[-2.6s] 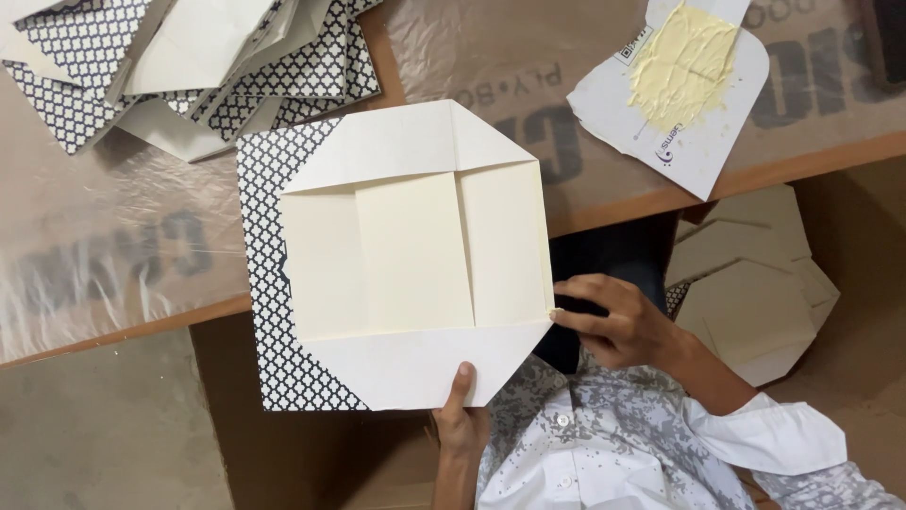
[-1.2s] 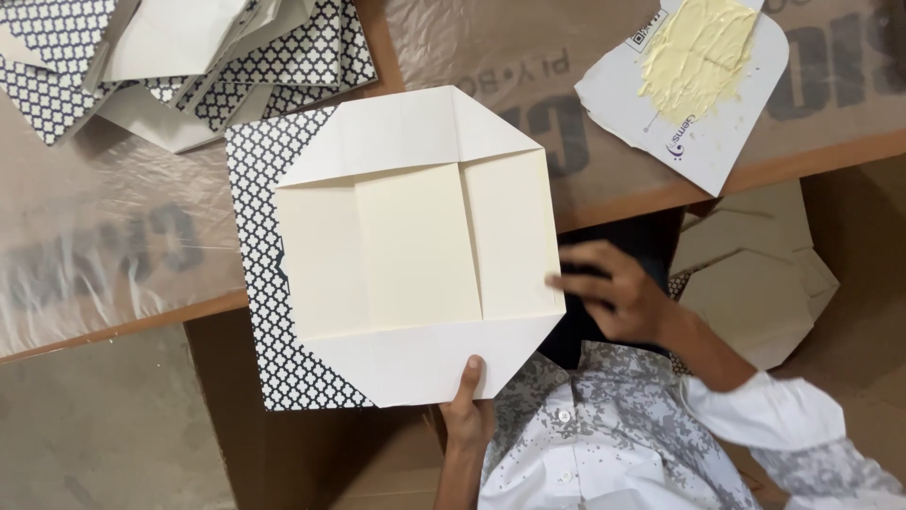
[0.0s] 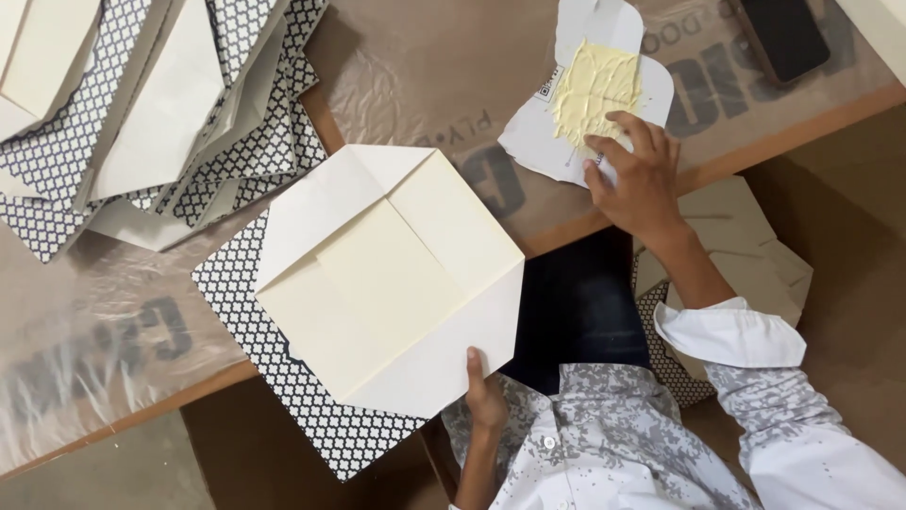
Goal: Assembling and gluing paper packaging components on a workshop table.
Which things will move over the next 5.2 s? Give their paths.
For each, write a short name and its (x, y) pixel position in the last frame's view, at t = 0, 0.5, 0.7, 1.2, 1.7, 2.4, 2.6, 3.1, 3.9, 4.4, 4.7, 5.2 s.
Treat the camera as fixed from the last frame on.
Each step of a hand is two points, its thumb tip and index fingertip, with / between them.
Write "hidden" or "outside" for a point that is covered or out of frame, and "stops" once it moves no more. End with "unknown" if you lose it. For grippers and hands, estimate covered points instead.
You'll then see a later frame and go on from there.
cream folding box with black-and-white patterned lid: (375, 290) (381, 290) (378, 291) (377, 290) (384, 287) (387, 282) (350, 254) (354, 221) (331, 224) (351, 247) (352, 269) (347, 271)
left hand: (469, 352)/(481, 329) (485, 343)/(495, 327) (486, 341)/(502, 329) (482, 339)/(502, 328) (485, 331)/(507, 319) (496, 333)/(529, 318) (483, 328)/(503, 283) (529, 254)/(550, 236) (413, 255)/(401, 253) (422, 258)/(419, 256) (420, 264)/(415, 256) (420, 268)/(415, 258)
right hand: (587, 167)/(590, 139) (546, 278)/(534, 251) (538, 275)/(528, 249) (548, 312)/(523, 299) (549, 266)/(530, 241) (607, 310)/(621, 263) (620, 302)/(652, 250) (644, 251)/(658, 212) (622, 134)/(626, 107) (638, 164)/(623, 142) (572, 246)/(556, 214) (501, 274)/(486, 245)

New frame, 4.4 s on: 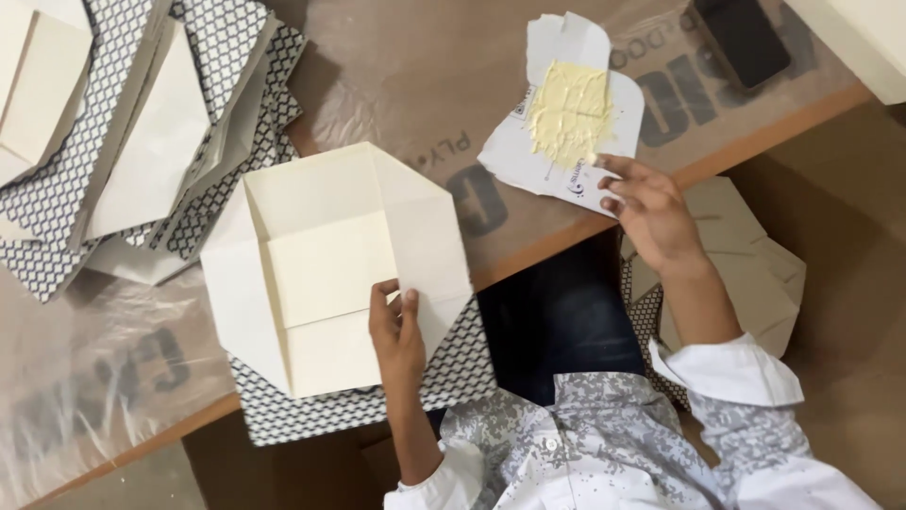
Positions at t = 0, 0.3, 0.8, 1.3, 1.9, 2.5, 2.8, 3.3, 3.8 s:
cream folding box with black-and-white patterned lid: (337, 283) (340, 304) (334, 307) (333, 308) (328, 307) (329, 302) (329, 301) (331, 307) (357, 299)
left hand: (408, 289)/(406, 286) (407, 295)/(403, 287) (406, 299)/(402, 289) (405, 298)/(400, 287) (401, 301)/(396, 293) (401, 299)/(397, 288) (401, 301)/(396, 291) (405, 294)/(398, 282) (406, 245)/(397, 237)
right hand: (610, 187)/(595, 166) (550, 270)/(534, 240) (484, 301)/(467, 274) (487, 318)/(462, 304) (490, 304)/(464, 286) (497, 331)/(461, 326) (497, 353)/(462, 353) (497, 296)/(461, 285) (527, 323)/(523, 289)

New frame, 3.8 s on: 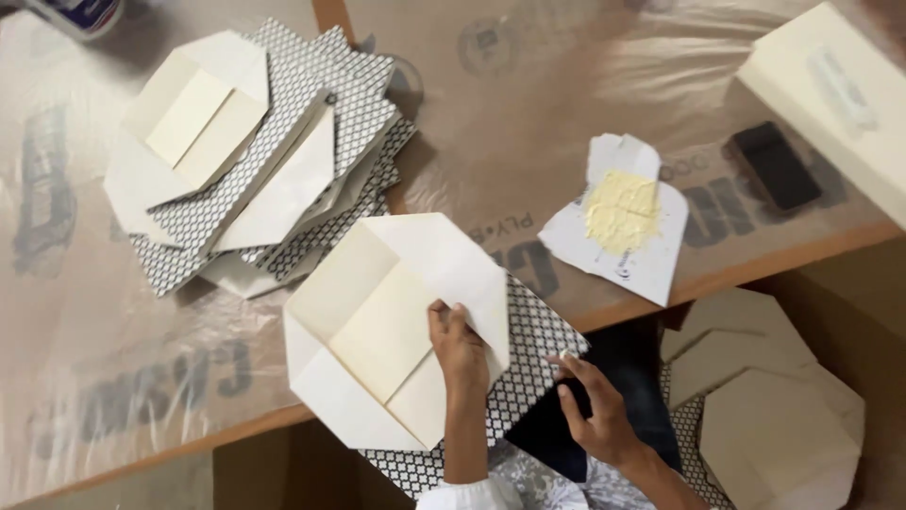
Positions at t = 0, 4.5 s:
cream folding box with black-and-white patterned lid: (408, 340) (461, 224)
left hand: (457, 302)/(450, 294) (485, 342)/(493, 343)

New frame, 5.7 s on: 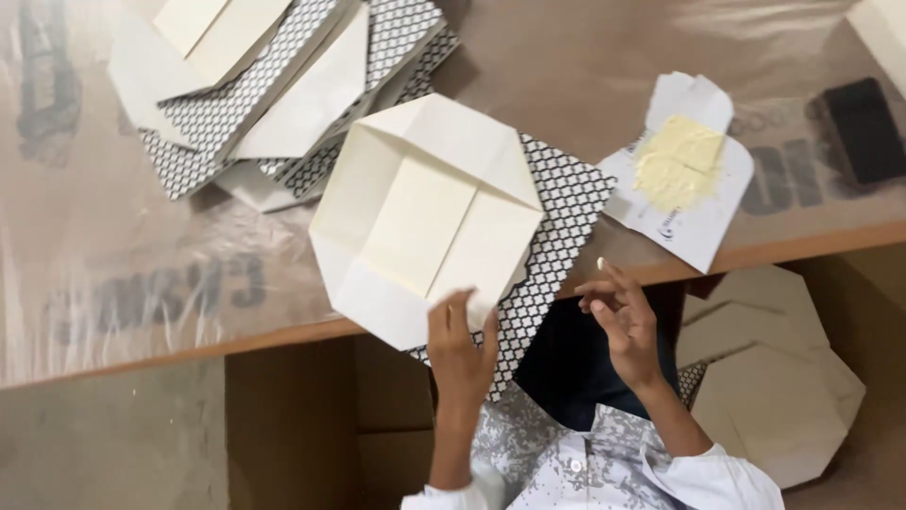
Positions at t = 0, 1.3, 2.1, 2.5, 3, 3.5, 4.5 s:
cream folding box with black-and-white patterned lid: (439, 227) (457, 250) (453, 254) (452, 256) (457, 252) (457, 248) (451, 236)
left hand: (490, 306)/(475, 295) (479, 341)/(504, 318) (483, 334)/(485, 316) (488, 352)/(494, 330) (492, 348)/(499, 325) (484, 347)/(489, 323) (477, 330)/(485, 311)
right hand: (596, 302)/(605, 260) (666, 208)/(760, 179) (568, 226)/(573, 185) (550, 226)/(542, 194) (552, 206)/(539, 185) (562, 249)/(539, 227) (654, 213)/(679, 181)

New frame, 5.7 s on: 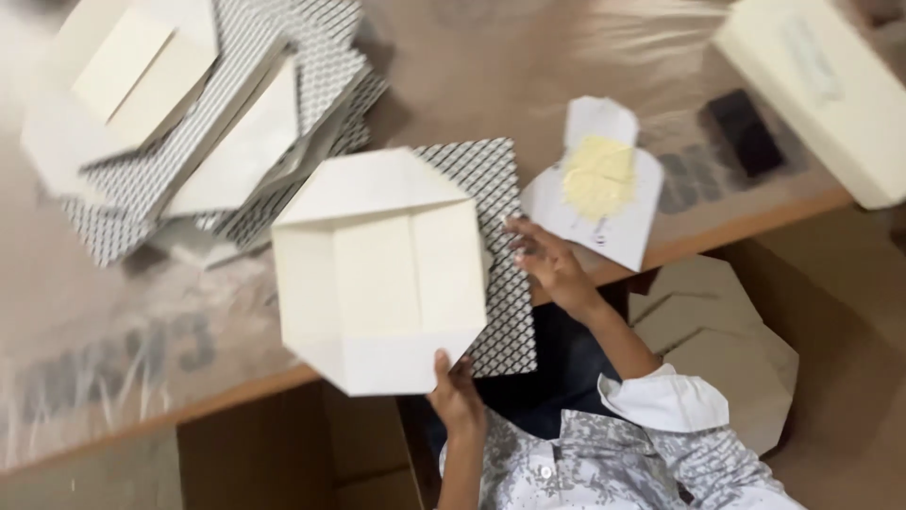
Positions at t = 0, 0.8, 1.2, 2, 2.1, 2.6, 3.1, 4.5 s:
cream folding box with black-and-white patterned lid: (396, 266) (398, 271) (399, 266) (404, 259) (405, 254) (405, 261) (409, 260) (372, 266)
left hand: (440, 354)/(433, 343) (447, 359)/(437, 343) (445, 357)/(441, 339) (447, 344)/(451, 329) (448, 341)/(457, 327) (439, 355)/(441, 342) (452, 346)/(442, 334) (431, 290)/(411, 283)
right hand: (518, 258)/(509, 223) (492, 235)/(473, 209) (507, 282)/(479, 261) (520, 306)/(492, 293) (519, 287)/(493, 275) (516, 219)/(485, 195) (515, 287)/(485, 271) (605, 213)/(602, 203)

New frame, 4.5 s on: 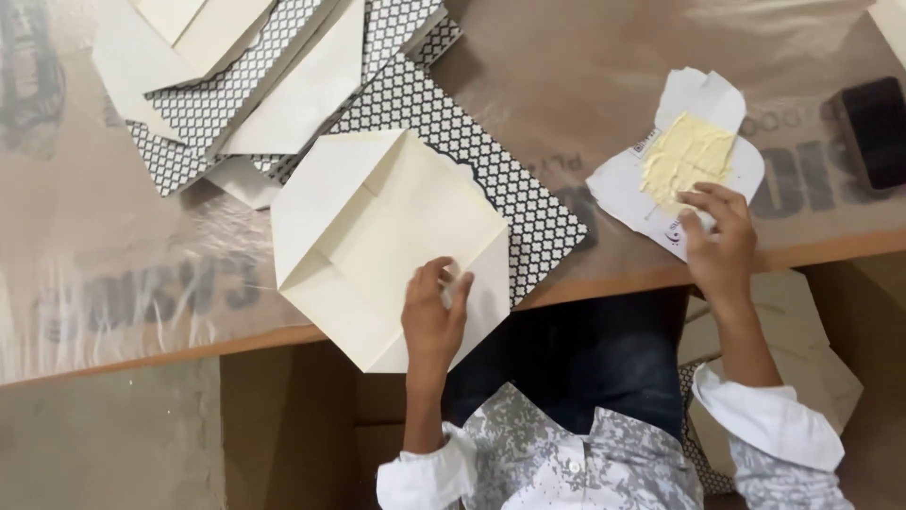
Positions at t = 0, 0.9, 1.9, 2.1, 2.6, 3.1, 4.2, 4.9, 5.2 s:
cream folding box with black-and-white patterned lid: (406, 234) (424, 231) (424, 229) (425, 234) (422, 228) (469, 180) (407, 175) (399, 214) (408, 210)
left hand: (464, 269)/(444, 257) (484, 269)/(484, 279) (482, 271)/(482, 282) (485, 272)/(485, 282) (477, 253)/(475, 258) (514, 151)/(527, 145) (505, 187)/(510, 182) (516, 215)/(513, 214) (516, 207)/(520, 200)
right hand: (679, 213)/(679, 201) (537, 259)/(524, 231) (565, 300)/(537, 290) (554, 256)/(523, 232) (572, 324)/(554, 309) (561, 260)/(648, 196) (584, 208)/(641, 142) (663, 238)/(682, 208) (685, 202)/(712, 173)

